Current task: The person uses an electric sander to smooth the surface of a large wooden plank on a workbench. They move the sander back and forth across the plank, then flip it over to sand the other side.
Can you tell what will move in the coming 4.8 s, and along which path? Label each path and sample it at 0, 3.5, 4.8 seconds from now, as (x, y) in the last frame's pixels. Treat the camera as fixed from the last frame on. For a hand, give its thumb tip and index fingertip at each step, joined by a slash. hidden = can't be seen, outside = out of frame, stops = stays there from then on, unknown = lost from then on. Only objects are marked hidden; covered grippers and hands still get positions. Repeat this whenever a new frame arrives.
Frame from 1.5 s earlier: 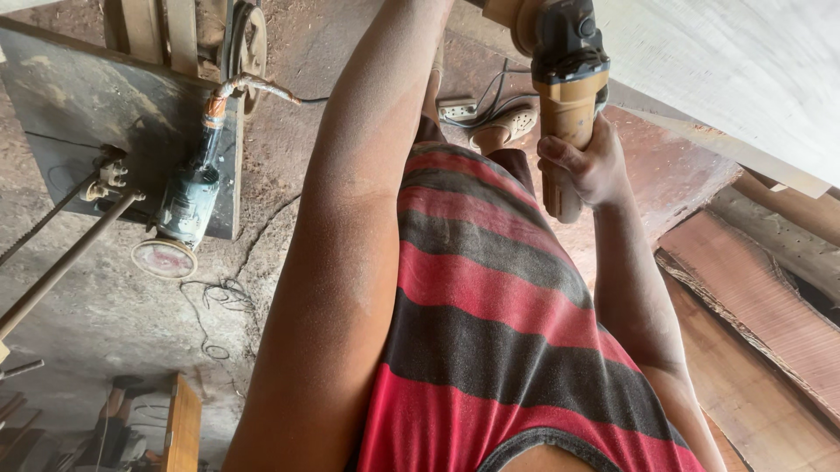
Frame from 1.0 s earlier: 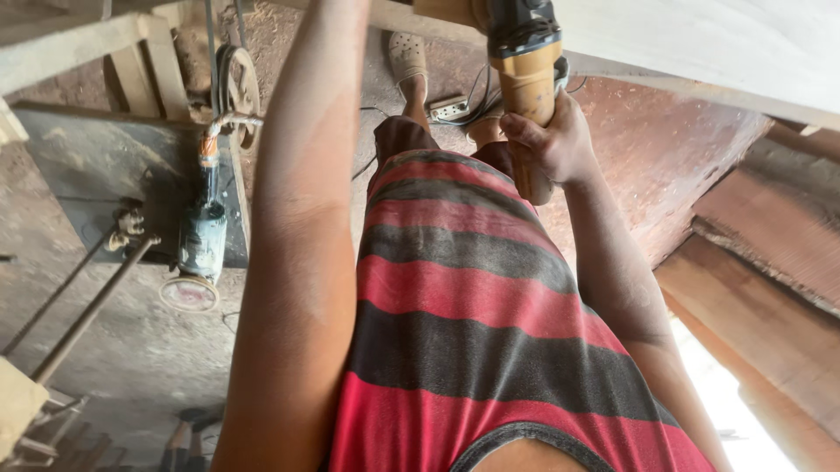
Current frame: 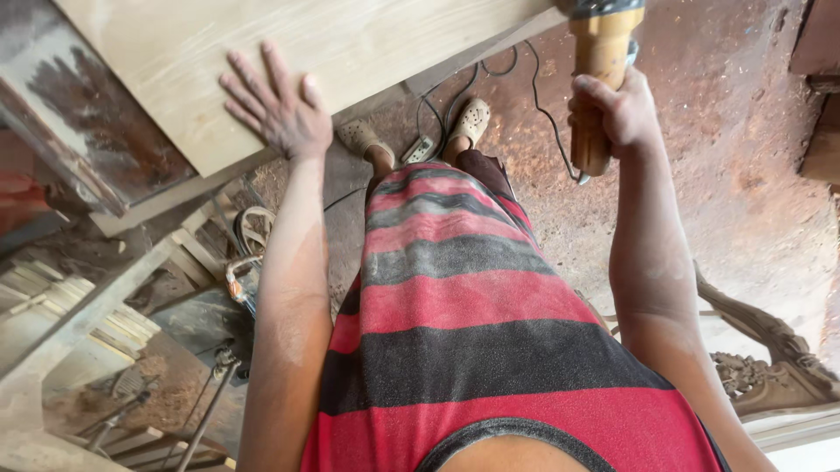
yellow and black electric sander: (602, 39) (386, 153) (789, 19)
right hand: (579, 83)/(585, 78) (387, 196)/(396, 175) (770, 23)/(763, 28)

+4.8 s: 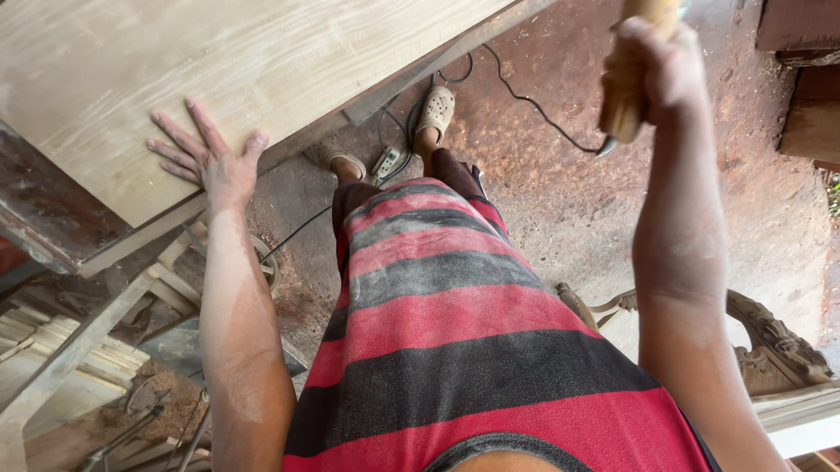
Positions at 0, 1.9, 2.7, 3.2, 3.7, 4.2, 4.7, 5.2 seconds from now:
yellow and black electric sander: (646, 26) (279, 168) (216, 196) (411, 123) (484, 114) (495, 127) (545, 107) (509, 91)
large pale wooden plank: (249, 66) (249, 66) (249, 66) (249, 66) (306, 111) (331, 110) (371, 91) (371, 91)
left hand: (267, 134)/(187, 102) (187, 197)/(153, 193) (120, 218)/(120, 217) (160, 115)/(144, 115) (122, 36)/(58, 24) (145, 80)/(69, 84) (325, 118)/(281, 92) (318, 121)/(278, 97)
right hand: (626, 32)/(627, 36) (287, 209)/(306, 188) (234, 231)/(246, 208) (410, 162)/(415, 148) (470, 153)/(471, 143) (485, 168)/(498, 148) (526, 148)/(533, 135) (510, 140)/(526, 124)

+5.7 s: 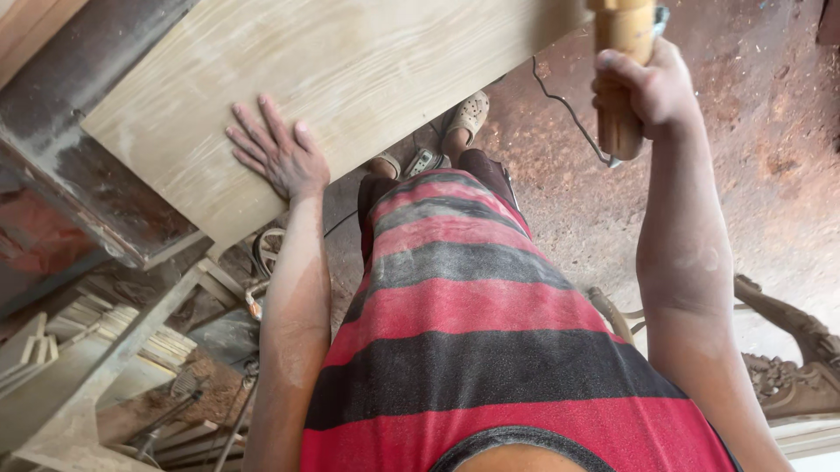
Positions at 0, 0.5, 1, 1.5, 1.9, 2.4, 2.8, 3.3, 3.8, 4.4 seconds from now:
yellow and black electric sander: (623, 26) (522, 52) (337, 175) (213, 228) (244, 213) (337, 146) (439, 88) (380, 116) (225, 215) (214, 214)
left hand: (300, 118)/(261, 93) (293, 118)/(257, 97) (246, 202)/(196, 192) (241, 225)/(173, 220) (230, 229)/(166, 216) (244, 189)/(202, 166) (259, 158)/(222, 132) (240, 196)/(202, 174) (225, 231)/(164, 234) (230, 233)/(162, 226)
right hand: (609, 58)/(612, 51) (511, 94)/(516, 89) (344, 212)/(353, 192) (231, 262)/(244, 233) (254, 247)/(270, 222) (343, 187)/(358, 166) (441, 129)/(444, 118) (387, 159)/(406, 152) (243, 250)/(254, 222) (229, 250)/(245, 226)

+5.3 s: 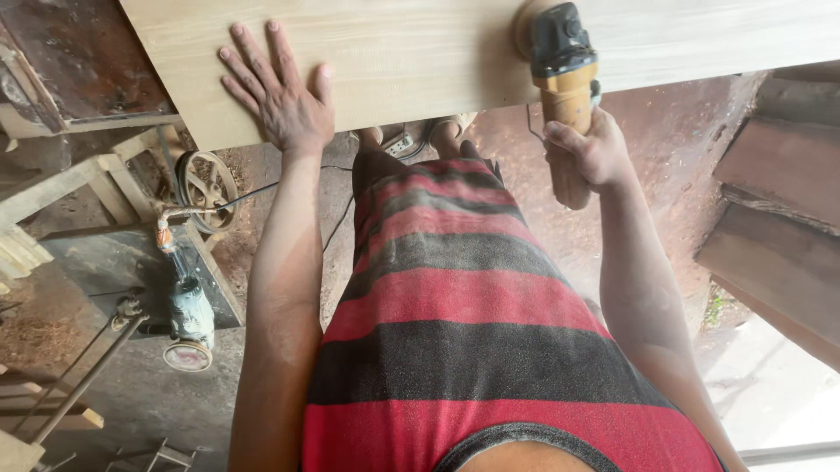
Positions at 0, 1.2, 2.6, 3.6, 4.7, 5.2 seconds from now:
yellow and black electric sander: (566, 89) (454, 82) (570, 86) (301, 87) (591, 69) (593, 106)
large pale wooden plank: (486, 55) (486, 55) (486, 55) (486, 55) (473, 69) (470, 69)
left hand: (323, 61)/(266, 22) (296, 111)/(238, 76) (309, 100)/(256, 65) (287, 129)/(205, 74) (237, 135)/(240, 134) (240, 148)/(249, 147)
right hand: (550, 127)/(555, 118) (447, 130)/(452, 108) (556, 128)/(555, 114) (311, 133)/(322, 115) (573, 107)/(569, 106) (573, 144)/(570, 141)

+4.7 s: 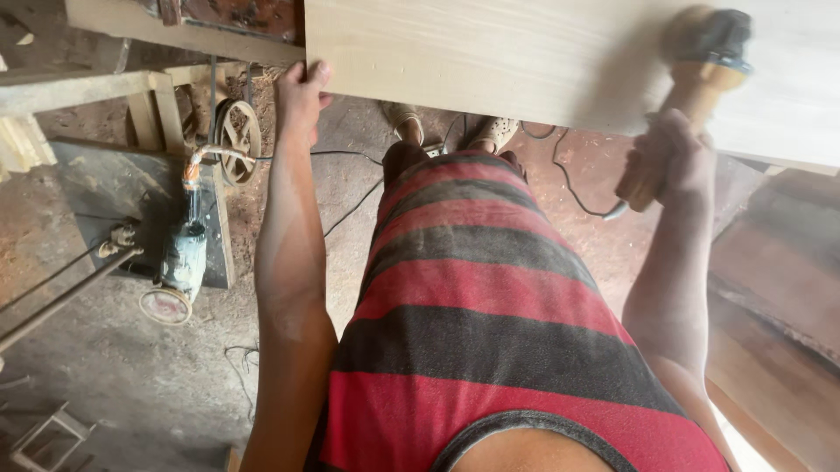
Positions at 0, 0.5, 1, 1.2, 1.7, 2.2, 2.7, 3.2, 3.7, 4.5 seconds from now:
yellow and black electric sander: (697, 89) (690, 125) (463, 79) (420, 57) (445, 86) (605, 112) (758, 161) (773, 174) (724, 166) (769, 136)
large pale wooden plank: (577, 66) (570, 68) (601, 71) (626, 90) stops
left hand: (327, 66)/(327, 69) (325, 81)/(331, 84) (369, 120)/(370, 111) (369, 124)/(367, 114) (362, 94)/(353, 80) (488, 91)/(467, 25) (537, 78)/(510, 22) (539, 81)/(513, 22) (541, 77)/(512, 17) (530, 76)/(505, 20)
right hand: (671, 120)/(660, 122) (660, 156)/(651, 157) (460, 128)/(468, 107) (426, 108)/(437, 96) (442, 131)/(456, 115) (583, 144)/(587, 137) (732, 181)/(725, 178) (740, 196)/(732, 190) (705, 188)/(701, 183) (741, 158)/(728, 154)

